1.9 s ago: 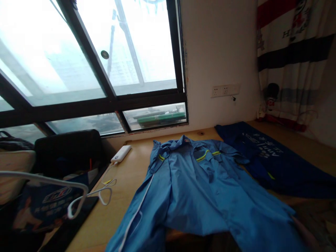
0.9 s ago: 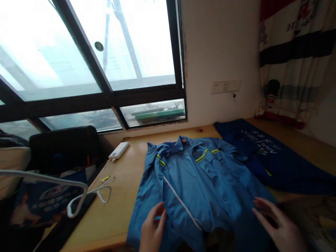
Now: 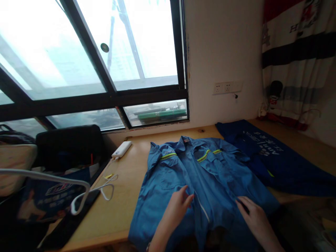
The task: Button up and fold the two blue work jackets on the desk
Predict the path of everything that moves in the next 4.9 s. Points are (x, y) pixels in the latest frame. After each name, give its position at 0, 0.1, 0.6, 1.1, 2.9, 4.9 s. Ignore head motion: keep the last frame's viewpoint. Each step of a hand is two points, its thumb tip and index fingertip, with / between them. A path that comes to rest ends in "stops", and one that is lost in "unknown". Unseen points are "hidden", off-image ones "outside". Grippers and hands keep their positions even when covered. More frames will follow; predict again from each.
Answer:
light blue work jacket with yellow stripe: (198, 186) (198, 187) (196, 189) (195, 186) (195, 185) (192, 180)
left hand: (193, 196)/(191, 186) (182, 186)/(181, 179) (175, 194)/(171, 182) (173, 195)/(165, 183) (171, 182)/(168, 177) (184, 153)/(184, 153)
right hand: (237, 202)/(234, 199) (236, 197)/(232, 194) (188, 164)/(187, 157) (182, 136)/(183, 135) (188, 159)/(190, 156) (190, 155)/(187, 153)

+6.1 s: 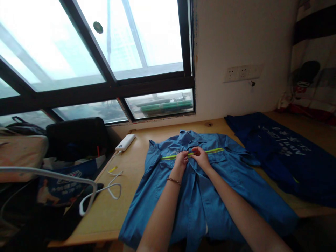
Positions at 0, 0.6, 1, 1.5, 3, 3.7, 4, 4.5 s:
right hand: (191, 155)/(192, 151) (192, 154)/(190, 148) (192, 156)/(191, 149) (194, 171)/(197, 167) (197, 160)/(193, 158) (195, 161)/(193, 162) (193, 163)/(194, 163) (192, 164)/(193, 160)

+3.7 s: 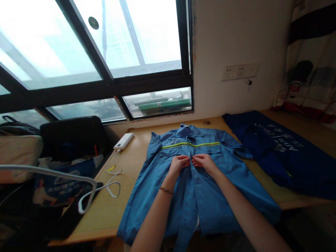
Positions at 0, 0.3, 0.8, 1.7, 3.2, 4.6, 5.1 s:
left hand: (191, 159)/(190, 158) (193, 158)/(191, 159) (189, 160)/(186, 158) (189, 158)/(189, 157) (197, 167)/(195, 168) (194, 162)/(190, 161) (191, 162)/(188, 159)
right hand: (194, 158)/(192, 159) (192, 160)/(193, 160) (191, 161)/(192, 157) (192, 166)/(193, 164) (201, 163)/(199, 164) (194, 165)/(195, 164) (192, 166)/(193, 160)

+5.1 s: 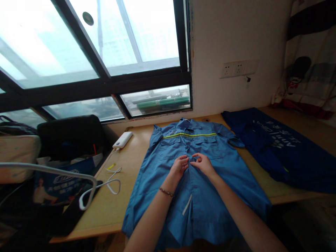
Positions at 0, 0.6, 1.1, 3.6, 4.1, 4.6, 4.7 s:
light blue work jacket with yellow stripe: (193, 166) (192, 168) (191, 155) (193, 160) stops
left hand: (190, 159)/(187, 156) (191, 160)/(190, 157) (190, 156)/(190, 144) (193, 173)/(191, 173) (195, 169)/(194, 169) stops
right hand: (191, 162)/(192, 158) (194, 166)/(196, 157) (188, 169)/(193, 159) unknown

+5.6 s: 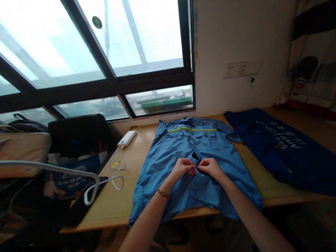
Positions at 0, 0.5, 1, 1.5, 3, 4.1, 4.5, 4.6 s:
light blue work jacket with yellow stripe: (195, 159) (195, 159) (194, 159) (194, 159) (193, 161) (188, 153) (189, 155) (189, 155)
left hand: (197, 165)/(195, 167) (197, 164)/(193, 166) (194, 162)/(189, 160) (192, 161)/(187, 158) (194, 169)/(191, 160) (188, 170)/(191, 170) (195, 176)/(195, 173) (197, 178)/(197, 174)
right hand: (197, 167)/(200, 168) (196, 169)/(198, 169) (195, 170)/(194, 161) (194, 171)/(193, 161) (212, 187)/(215, 172) (196, 179)/(195, 178) (201, 170)/(201, 172) (204, 167)/(202, 170)

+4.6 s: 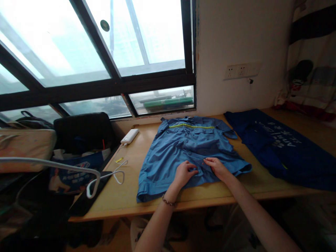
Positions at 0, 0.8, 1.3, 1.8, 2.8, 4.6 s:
light blue work jacket with yellow stripe: (190, 150) (191, 150) (191, 150) (190, 150) (190, 150) (202, 171)
left hand: (197, 172)/(197, 169) (199, 167)/(196, 169) (197, 166)/(195, 168) (198, 165)/(197, 168) (197, 167)/(192, 162) unknown
right hand: (204, 161)/(202, 164) (204, 163)/(208, 171) (202, 165)/(203, 172) (198, 168)/(200, 170) (196, 170)/(195, 164) (244, 200)/(243, 201)

